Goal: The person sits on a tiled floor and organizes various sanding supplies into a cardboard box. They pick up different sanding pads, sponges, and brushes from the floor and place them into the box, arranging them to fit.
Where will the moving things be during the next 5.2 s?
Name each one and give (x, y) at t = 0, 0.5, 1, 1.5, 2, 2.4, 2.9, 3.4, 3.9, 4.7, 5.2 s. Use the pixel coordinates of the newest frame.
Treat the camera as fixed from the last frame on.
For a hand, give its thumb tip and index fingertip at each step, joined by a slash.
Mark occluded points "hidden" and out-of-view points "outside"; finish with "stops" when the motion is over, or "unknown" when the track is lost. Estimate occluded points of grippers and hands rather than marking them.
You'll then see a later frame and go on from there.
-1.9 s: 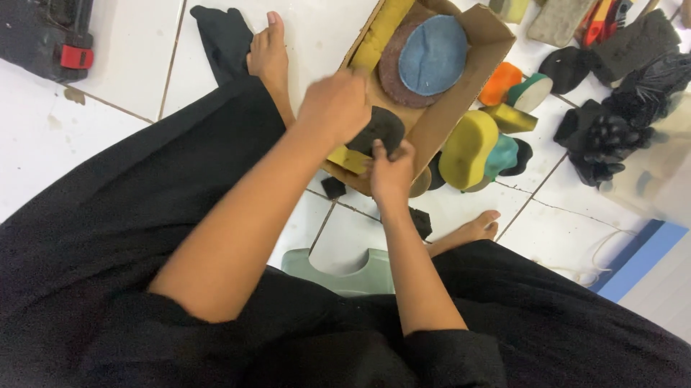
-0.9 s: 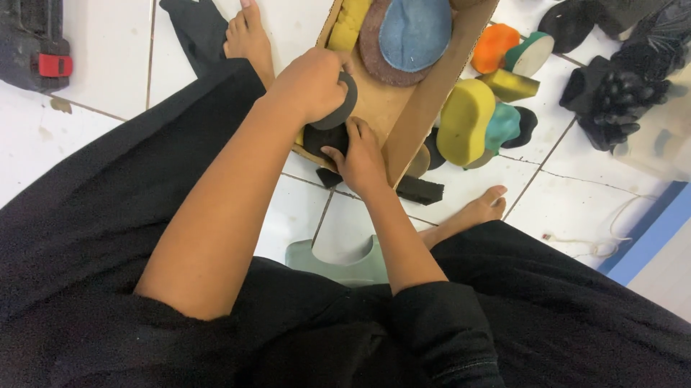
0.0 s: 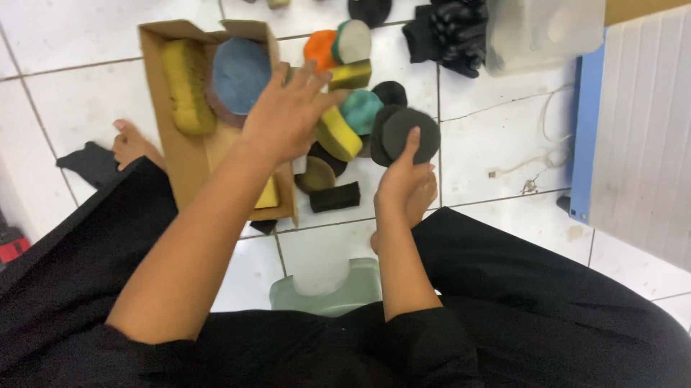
dark grey round foam pad: (411, 136) (405, 150) stops
bright yellow peanut-shaped sponge: (337, 133) (322, 123) (235, 164) (264, 191) (270, 200) (249, 204) stops
teal wavy foam pad: (362, 110) (362, 110) (362, 110) (362, 110) (362, 110) (356, 106) (349, 116) (355, 104) (316, 93) (326, 143) (326, 143)
beige round sanding pad: hidden (294, 84) (294, 84) (294, 84) (294, 84) (294, 84) (304, 79) (314, 74) (246, 115) (246, 148) (246, 163)
brown-grey round sanding pad: hidden (338, 103) (338, 103) (338, 103) (338, 103) (338, 103) (336, 104) (347, 91) (301, 81) (312, 107) (316, 119)
left hand: (310, 124)/(345, 91) (289, 128)/(299, 104) (203, 189)/(208, 167) (249, 206)/(257, 170) (254, 204)/(256, 179) (239, 159)/(228, 157) (300, 99)/(305, 67) (308, 77)/(314, 50) (233, 119)/(221, 94) (195, 136)/(195, 128) outside
right hand: (419, 130)/(432, 166) (393, 140)/(426, 145) (233, 175)/(265, 125) (251, 214)/(268, 175) (262, 167)/(268, 144) (334, 127)/(365, 80) (321, 130)/(358, 83) (334, 117)/(368, 80) (287, 113)/(318, 60) (299, 120)/(320, 75) outside

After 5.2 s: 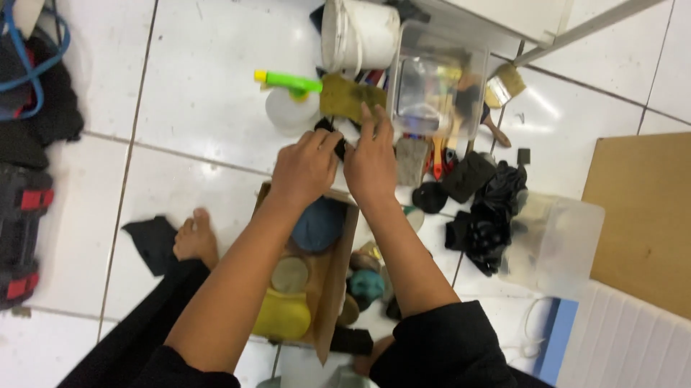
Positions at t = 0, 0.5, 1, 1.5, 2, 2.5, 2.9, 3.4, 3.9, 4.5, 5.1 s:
beige round sanding pad: (289, 276) (289, 276) (289, 276) hidden hidden hidden hidden hidden hidden (286, 266) (291, 252)
worn mustard peanut-shaped sponge: (351, 98) (343, 93) (356, 168) (316, 277) (297, 280) (277, 232) (295, 236) (315, 247) (318, 241) (313, 243) (295, 274)
thick worn yellow sponge: (274, 212) (274, 212) (274, 212) (274, 212) (274, 212) (274, 212) (274, 212) (281, 217) (275, 223) (297, 266) hidden
left hand: (330, 148)/(338, 138) (330, 151)/(340, 143) (344, 190)/(336, 180) (310, 276)/(293, 259) (281, 285)/(274, 263) (263, 250)/(252, 229) (279, 267)/(266, 262) (283, 266)/(257, 241) (267, 262)/(254, 247) (261, 262)/(283, 252) (283, 281)/(271, 255)
right hand: (351, 146)/(367, 105) (360, 111)/(358, 65) (348, 206)/(380, 170) (308, 326)/(337, 287) (295, 305)/(321, 282) (271, 256)/(299, 238) (294, 251)/(315, 236) (314, 264)/(339, 254) (324, 261)/(339, 246) (322, 255)/(334, 241) (308, 279)/(315, 257)

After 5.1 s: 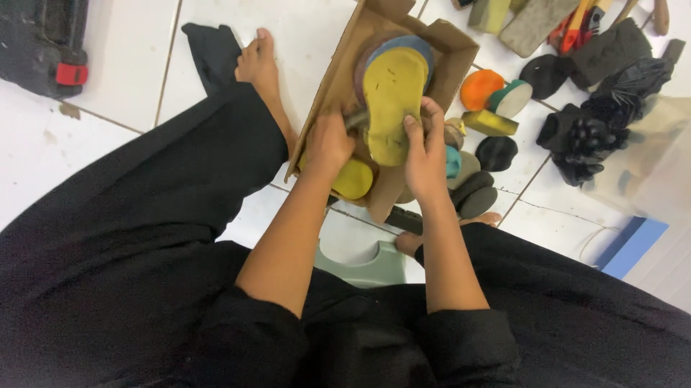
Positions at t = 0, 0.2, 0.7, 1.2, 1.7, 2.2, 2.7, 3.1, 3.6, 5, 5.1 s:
teal wavy foam pad: (451, 163) (451, 163) (451, 163) (451, 163) (451, 163) (451, 163) (451, 163) (451, 163) (445, 177) (465, 178) (470, 172)
beige round sanding pad: (355, 119) (348, 127) (327, 155) (333, 136) (329, 134) (326, 135) (369, 135) (447, 150) (500, 196) (496, 174) (505, 167)
brown-grey round sanding pad: (452, 136) (452, 136) (452, 136) (452, 136) (452, 136) (452, 136) (452, 136) (452, 136) hidden (457, 144) (477, 140)
worn mustard peanut-shaped sponge: (393, 105) (390, 133) (354, 131) (337, 116) (340, 115) (348, 129) (356, 140) (362, 148) stops
left hand: (349, 140)/(340, 110) (333, 123)/(348, 104) (309, 154)/(306, 151) (327, 136)/(308, 139) (329, 130)/(315, 125) (328, 127)/(313, 122) (368, 131)/(364, 109) (438, 165)/(420, 134) (437, 178)/(460, 161) (452, 146)/(454, 130) (479, 139)/(476, 124)
right hand: (407, 113)/(414, 97) (410, 140)/(409, 126) (373, 134)/(374, 119) (346, 129)/(357, 111) (344, 153)/(351, 108) (364, 126)/(367, 105) (373, 134)/(383, 119) (454, 147)/(460, 144) (505, 198)/(504, 197) (502, 177)/(493, 174) (500, 171)/(496, 157)

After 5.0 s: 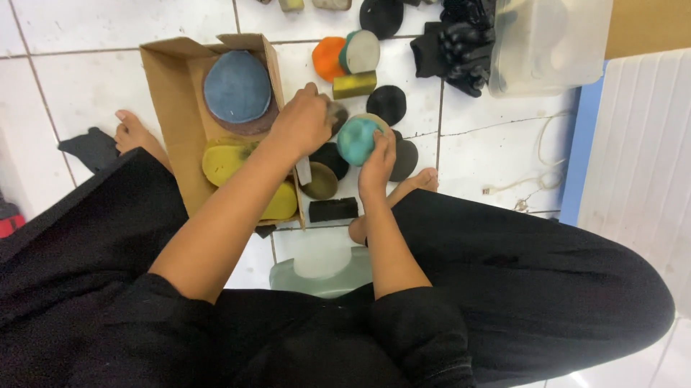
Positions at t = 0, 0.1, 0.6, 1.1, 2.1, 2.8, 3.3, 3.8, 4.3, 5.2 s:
dark grey round foam pad: (403, 160) (403, 160) (403, 160) (403, 160) (388, 148) (379, 154) stops
teal wavy foam pad: (358, 141) (351, 135) (390, 125) (428, 128) stops
beige round sanding pad: (375, 124) (371, 115) (416, 116) (449, 122) (436, 150) hidden hidden hidden hidden hidden
brown-grey round sanding pad: (335, 114) (340, 103) (393, 101) (430, 109) (423, 110) hidden hidden hidden hidden hidden
grey round sanding pad: (365, 136) (365, 136) (365, 136) (365, 136) (343, 137) (340, 127) (289, 126) (260, 110) (277, 112) (335, 88)
yellow rectangular sponge: (354, 84) (354, 84) (354, 84) (354, 84) (354, 84) (362, 76) (297, 84) (286, 88) (298, 87) (374, 78)
blue round pad: (238, 86) (238, 86) (238, 86) (238, 86) (238, 86) (238, 86) (238, 86) (238, 86) (256, 92) (272, 72)
left hand: (328, 119)/(324, 104) (335, 102)/(331, 89) (380, 95)/(376, 99) (363, 147)/(360, 115) (340, 141)/(329, 123) (333, 130)/(330, 108) (277, 125)/(271, 100) (210, 126)/(209, 119) (226, 98)/(229, 108) (242, 77)/(242, 76)
right hand: (381, 124)/(389, 123) (370, 120)/(373, 108) (400, 103)/(424, 105) (447, 111)/(461, 120) (377, 150)/(391, 150) (367, 80)/(379, 66) (302, 89)/(318, 68) (249, 103)/(294, 76) (266, 103)/(307, 81) (336, 78)/(391, 82)

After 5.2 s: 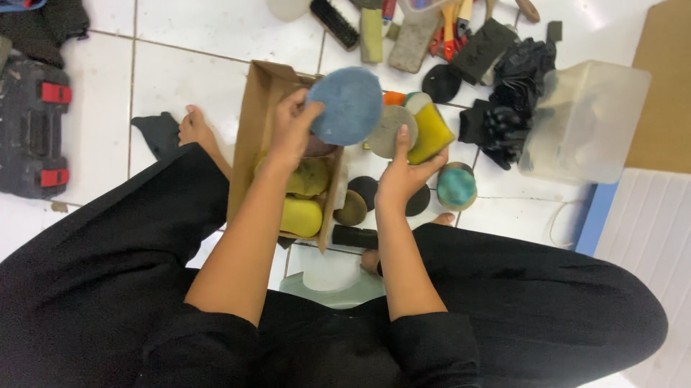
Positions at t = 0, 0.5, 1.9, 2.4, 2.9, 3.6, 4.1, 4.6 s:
grey round sanding pad: (392, 131) (433, 157) (405, 158) stops
yellow rectangular sponge: (430, 133) (468, 159) hidden hidden (431, 151) stops
blue round pad: (344, 106) (391, 168) (384, 173) stops
dark rectangular sanding sponge: (483, 51) (483, 51) (442, 95) (461, 99) (479, 125) (494, 112) (420, 114) (369, 156)
grey-beige sanding block: (411, 44) (411, 44) (415, 42) (437, 89) (452, 117) (464, 106) (385, 112) (336, 157)
whitish mottled sanding block: hidden hidden (487, 58) (487, 58) (487, 58) (448, 73) (362, 105) (319, 156)
left hand: (324, 104)/(323, 103) (381, 165)/(372, 159) (426, 64)/(400, 27) (437, 114)/(441, 58) (480, 71)/(465, 66) (440, 85)/(430, 62) (362, 125)/(346, 94) (342, 164)/(314, 140)
right hand: (401, 125)/(442, 139) (443, 150)/(490, 165) (428, 98)/(465, 102) (456, 85)/(469, 92) (465, 116)/(464, 125) (470, 104)/(484, 103) (382, 113)/(436, 98) (355, 144)/(393, 142)

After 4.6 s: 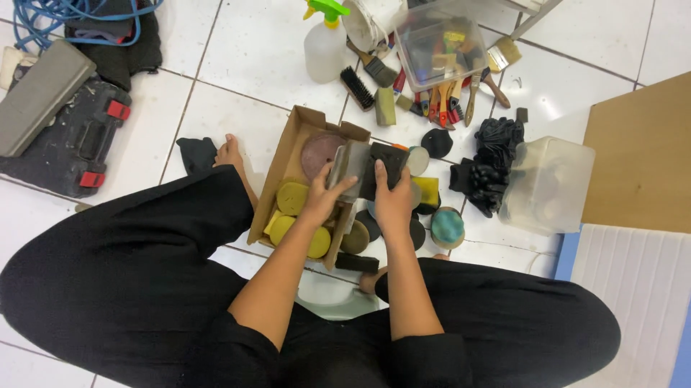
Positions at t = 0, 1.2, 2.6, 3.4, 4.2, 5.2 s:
dark rectangular sanding sponge: (383, 171) (321, 167) (336, 165) (346, 166) (363, 167) (323, 159)
grey-beige sanding block: (356, 170) (328, 137) (339, 139) (357, 141) (388, 152) (341, 141)
whitish mottled sanding block: (342, 169) (309, 151) (313, 155) (329, 149) (359, 139) (323, 136)
left hand: (362, 174)/(336, 161) (312, 176)/(310, 163) (309, 157)/(299, 154) (320, 149)/(322, 148) (328, 164)/(311, 144) (295, 153)/(303, 154)
right hand: (376, 156)/(401, 165) (308, 141)/(343, 152) (330, 147)/(354, 155) (347, 152)/(378, 166) (356, 165)/(383, 152) (320, 157)/(344, 147)

